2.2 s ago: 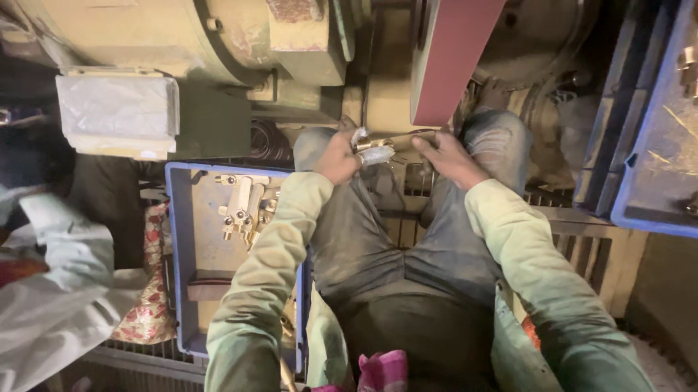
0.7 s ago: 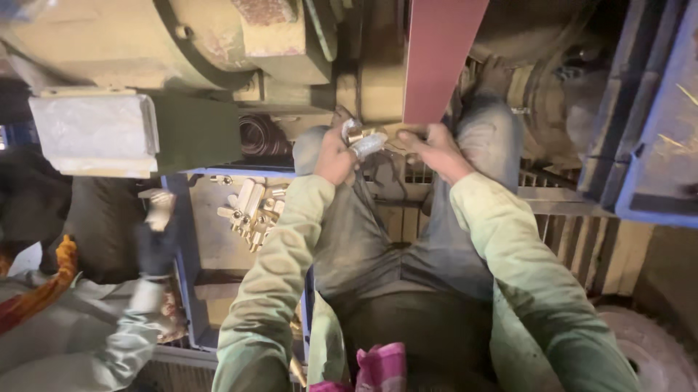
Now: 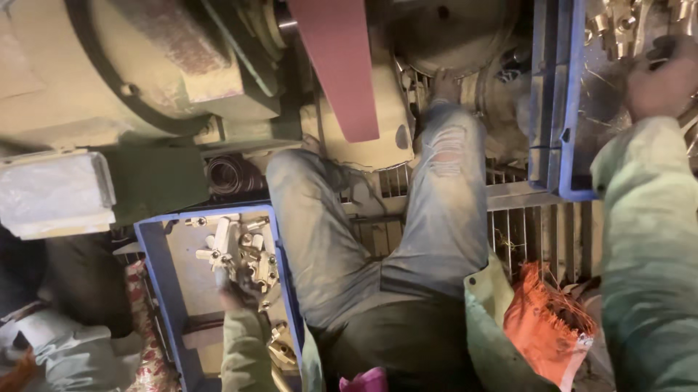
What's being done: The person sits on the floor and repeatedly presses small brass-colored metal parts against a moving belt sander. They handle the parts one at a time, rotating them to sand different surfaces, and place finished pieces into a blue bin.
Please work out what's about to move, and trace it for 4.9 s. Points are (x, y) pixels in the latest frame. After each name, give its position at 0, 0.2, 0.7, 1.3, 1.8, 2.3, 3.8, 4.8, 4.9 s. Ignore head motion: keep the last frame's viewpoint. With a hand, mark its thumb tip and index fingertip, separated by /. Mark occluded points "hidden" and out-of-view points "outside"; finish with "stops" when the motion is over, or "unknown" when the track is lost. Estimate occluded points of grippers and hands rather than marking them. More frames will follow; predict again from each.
brass faucet-shaped part: hidden hidden outside (369, 196) (368, 167) (370, 164) (367, 169) (376, 157) (375, 156)
left hand: (226, 268)/(238, 264) (245, 278)/(248, 280) (273, 218)/(287, 210) (353, 213)/(355, 197) (350, 176)/(355, 170) (348, 180)/(354, 176) (352, 185)/(345, 166) (353, 171)/(352, 164) (352, 169)/(351, 164)
right hand: (641, 64)/(654, 49) (622, 66)/(638, 51) (675, 169)/(683, 158) (388, 199)/(391, 189) (374, 170)/(385, 159) (378, 172)/(378, 155) (389, 175)/(386, 158) (377, 162)/(377, 158) (374, 160)/(377, 156)

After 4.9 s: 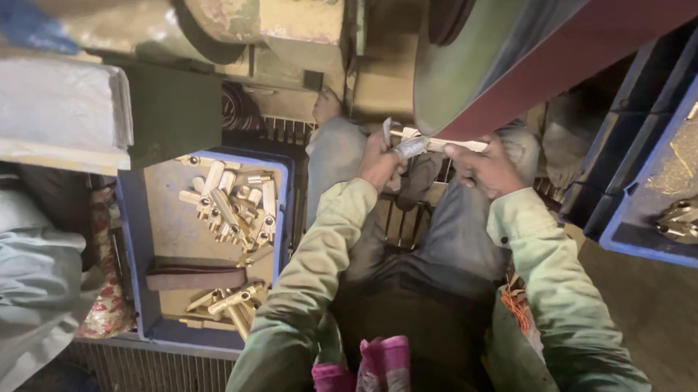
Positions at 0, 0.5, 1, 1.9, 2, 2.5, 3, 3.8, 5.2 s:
brass faucet-shaped part: (445, 143) (454, 147) (447, 180) (441, 140) (439, 140) (455, 142) (411, 154) (416, 133) (404, 172)
left hand: (410, 149)/(408, 142) (418, 152)/(419, 140) (413, 180)/(415, 163) (414, 146)/(409, 138) (409, 148)/(408, 140) (419, 152)/(417, 142) (395, 180)/(392, 162) (386, 151)/(401, 128) (372, 192)/(381, 172)
right hand: (448, 148)/(450, 144) (459, 161)/(461, 156) (473, 203)/(461, 191) (447, 150)/(442, 142) (447, 148)/(441, 142) (464, 167)/(462, 159) (427, 159)/(425, 147) (429, 133)/(425, 126) (433, 176)/(430, 164)

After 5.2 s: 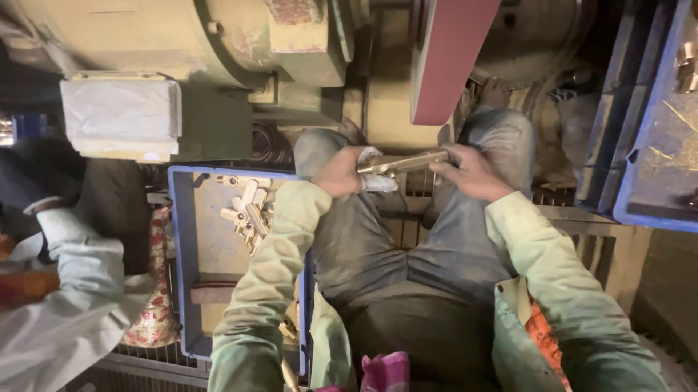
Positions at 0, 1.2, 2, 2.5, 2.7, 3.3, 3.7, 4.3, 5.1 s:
brass faucet-shaped part: (404, 163) (404, 130) (405, 133) (267, 207) (269, 195) hidden hidden hidden hidden
brass faucet-shaped part: hidden hidden hidden hidden hidden outside (437, 219) (424, 140) (428, 140)
left hand: (372, 179)/(380, 162) (380, 145)/(389, 121) (366, 153)/(364, 126) (273, 218)/(284, 216) (282, 217)/(295, 217) (362, 178)/(376, 164) (418, 228)/(429, 207) (407, 155)/(409, 146) (404, 145)/(409, 148)
right hand: (432, 165)/(430, 156) (423, 127)/(421, 123) (422, 140)/(422, 134) outside (685, 67)/outside outside (477, 245)/(473, 221) (452, 144)/(452, 135) (437, 148)/(441, 134)

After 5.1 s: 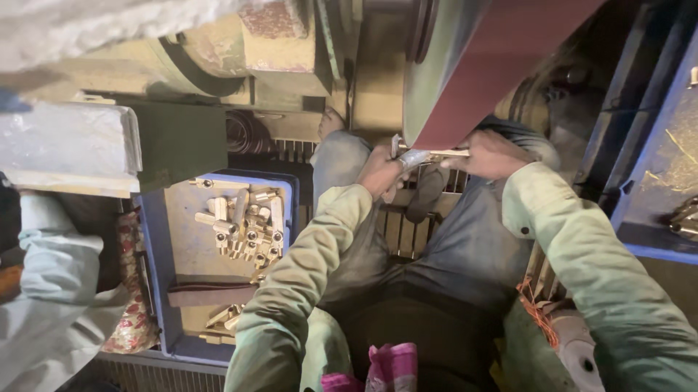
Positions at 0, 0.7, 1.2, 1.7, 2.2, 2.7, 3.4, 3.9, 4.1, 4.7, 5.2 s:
brass faucet-shaped part: (435, 152) (427, 149) (426, 146) (447, 173) (444, 153) (438, 146) (444, 204) (448, 149) (448, 146) (440, 138) (448, 182)
left hand: (411, 158)/(415, 159) (402, 167)/(409, 153) (400, 164)/(408, 152) (408, 180)/(409, 159) (409, 159)/(414, 148) (410, 154)/(409, 143) (423, 217)/(416, 183) (409, 159)/(416, 154) (416, 155)/(419, 143) (416, 148)/(411, 142) (420, 199)/(420, 172)
right hand: (444, 162)/(448, 145) (453, 151)/(453, 140) (443, 151)/(449, 137) (456, 193)/(460, 176) (451, 162)/(448, 161) (447, 150)/(453, 140) (471, 216)/(471, 196) (456, 168)/(459, 163) (453, 160)/(453, 156) (447, 149)/(444, 140) (464, 199)/(462, 183)

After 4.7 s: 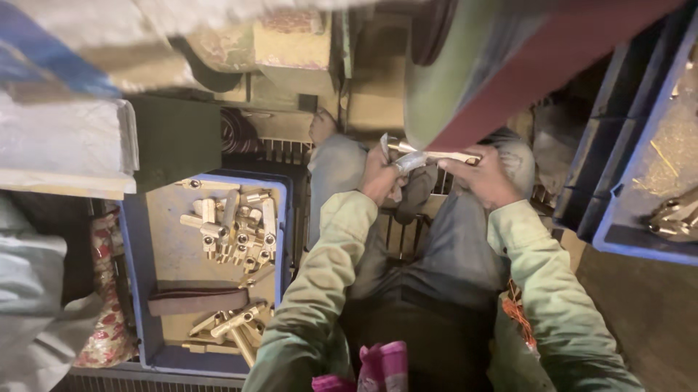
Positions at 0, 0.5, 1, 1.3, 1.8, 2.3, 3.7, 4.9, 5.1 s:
brass faucet-shaped part: (435, 154) (437, 172) (387, 143) (383, 149) (390, 149) (391, 165) (384, 147) (217, 210) (219, 200)
left hand: (410, 163)/(405, 156) (416, 215)/(415, 188) (384, 175)/(382, 161) (376, 169)/(383, 148) (383, 165)/(389, 141) (381, 213)/(376, 192) (382, 160)/(386, 140) (269, 234)/(281, 238) (278, 208)/(282, 213)
right hand: (442, 165)/(439, 156) (458, 216)/(456, 200) (415, 161)/(410, 155) (416, 153)/(413, 149) (423, 150)/(419, 145) (427, 197)/(439, 166) (420, 150)/(417, 143) (662, 75)/(667, 75) (687, 105)/(676, 108)

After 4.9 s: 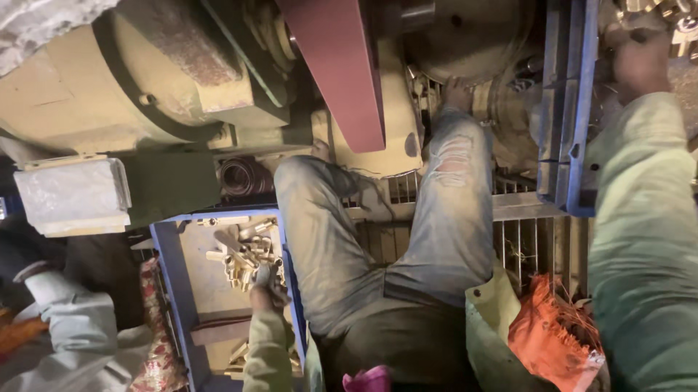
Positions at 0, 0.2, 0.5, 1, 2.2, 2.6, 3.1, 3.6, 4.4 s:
brass faucet-shaped part: hidden hidden outside (406, 270) (375, 170) (365, 172) (372, 174) (370, 185) (378, 172)
left hand: (263, 265)/(275, 267) (258, 239)/(266, 243) (257, 221)/(265, 216) (379, 269)/(380, 245) (351, 182)/(357, 179) (352, 189)/(347, 172) (350, 188)/(356, 187) (348, 198)/(342, 178) (355, 183)/(355, 172)
right hand: (613, 37)/(623, 36) (641, 61)/(632, 67) outside/(658, 148) (409, 283)/(405, 272) (382, 180)/(385, 165) (395, 171)/(395, 164) (381, 180)/(380, 161) (390, 190)/(388, 174) (378, 175)/(377, 175)

